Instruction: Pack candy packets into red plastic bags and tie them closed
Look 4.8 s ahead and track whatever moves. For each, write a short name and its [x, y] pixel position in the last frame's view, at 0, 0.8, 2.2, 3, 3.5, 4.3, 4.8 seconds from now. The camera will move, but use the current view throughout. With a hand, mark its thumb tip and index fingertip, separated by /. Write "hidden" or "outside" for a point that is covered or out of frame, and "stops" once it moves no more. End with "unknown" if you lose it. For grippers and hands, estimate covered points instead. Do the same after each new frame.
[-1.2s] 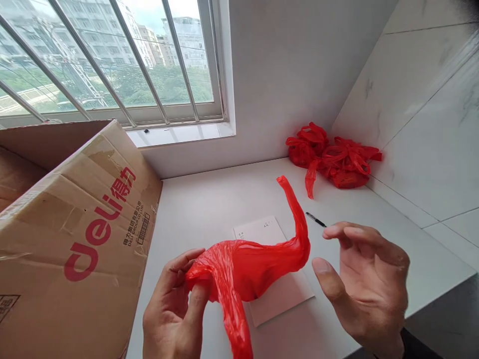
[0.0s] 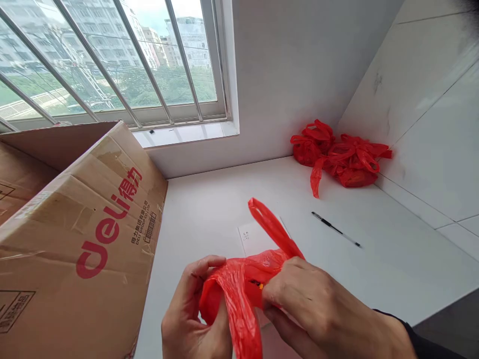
red plastic bag with candy packets: [243, 282] [252, 267] [254, 279] [256, 280] [256, 280] [262, 267] [266, 264]
left hand: [241, 281]/[219, 265] [277, 310]/[296, 305] [229, 297]/[247, 271] [239, 304]/[254, 274] [251, 317]/[265, 291] [256, 293]/[269, 260] [265, 281]/[273, 253]
right hand: [274, 302]/[268, 313] [281, 285]/[260, 281] [278, 277]/[268, 282] [282, 279]/[270, 279] [281, 278]/[280, 290] [285, 262]/[273, 263] [304, 268]/[289, 273]

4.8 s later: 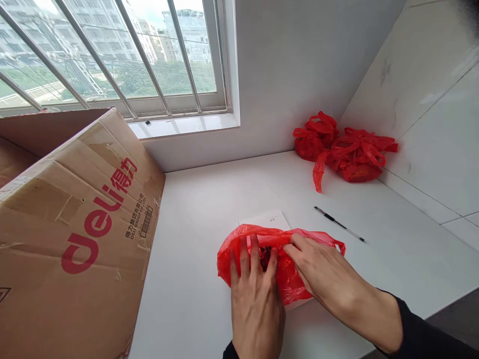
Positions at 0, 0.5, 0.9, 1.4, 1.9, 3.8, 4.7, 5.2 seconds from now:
red plastic bag with candy packets: [267, 259] [271, 256] [273, 262] [275, 263] [274, 273] hidden [251, 342] [249, 350]
left hand: [266, 276]/[275, 248] [268, 278]/[282, 265] [236, 261]/[227, 245] [235, 271]/[236, 281] [223, 284]/[227, 289] unknown
right hand: [307, 263]/[292, 268] [310, 259]/[283, 247] [327, 253]/[321, 234] [341, 252]/[333, 247] [351, 268]/[342, 265] unknown

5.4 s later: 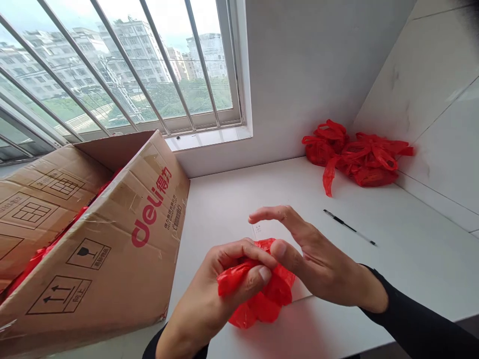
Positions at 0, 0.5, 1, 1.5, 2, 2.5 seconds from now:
red plastic bag with candy packets: [260, 289] [269, 281] [269, 253] [264, 245] [259, 249] [260, 253]
left hand: [270, 265]/[273, 272] [242, 246]/[253, 234] [233, 254]/[241, 233] [241, 248]/[239, 221] [263, 258]/[264, 233] [264, 263]/[263, 237]
right hand: [266, 247]/[253, 229] [254, 243]/[244, 247] [287, 211]/[288, 214] [295, 204]/[291, 209] [270, 252]/[258, 231] [272, 259]/[261, 234]

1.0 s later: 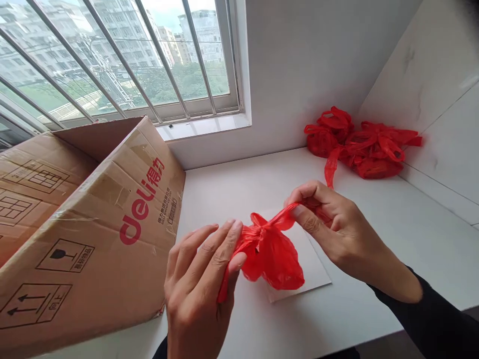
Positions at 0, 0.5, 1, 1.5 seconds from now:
red plastic bag with candy packets: [269, 254] [263, 243] [258, 245] [259, 248]
left hand: [229, 255]/[239, 233] [239, 246]/[236, 217] [262, 254]/[263, 229] [262, 258]/[262, 232]
right hand: [291, 208]/[291, 211] [297, 199]/[293, 205] [269, 248]/[256, 227] [271, 254]/[260, 229]

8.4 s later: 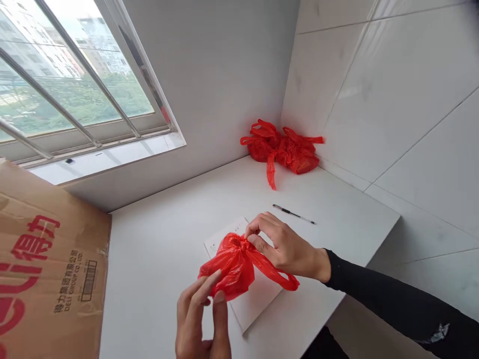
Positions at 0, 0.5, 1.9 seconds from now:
knotted red plastic bag: [232, 267] [232, 297] [225, 318]
right hand: [252, 236]/[250, 242] [239, 290]/[225, 274] [237, 295]/[228, 290]

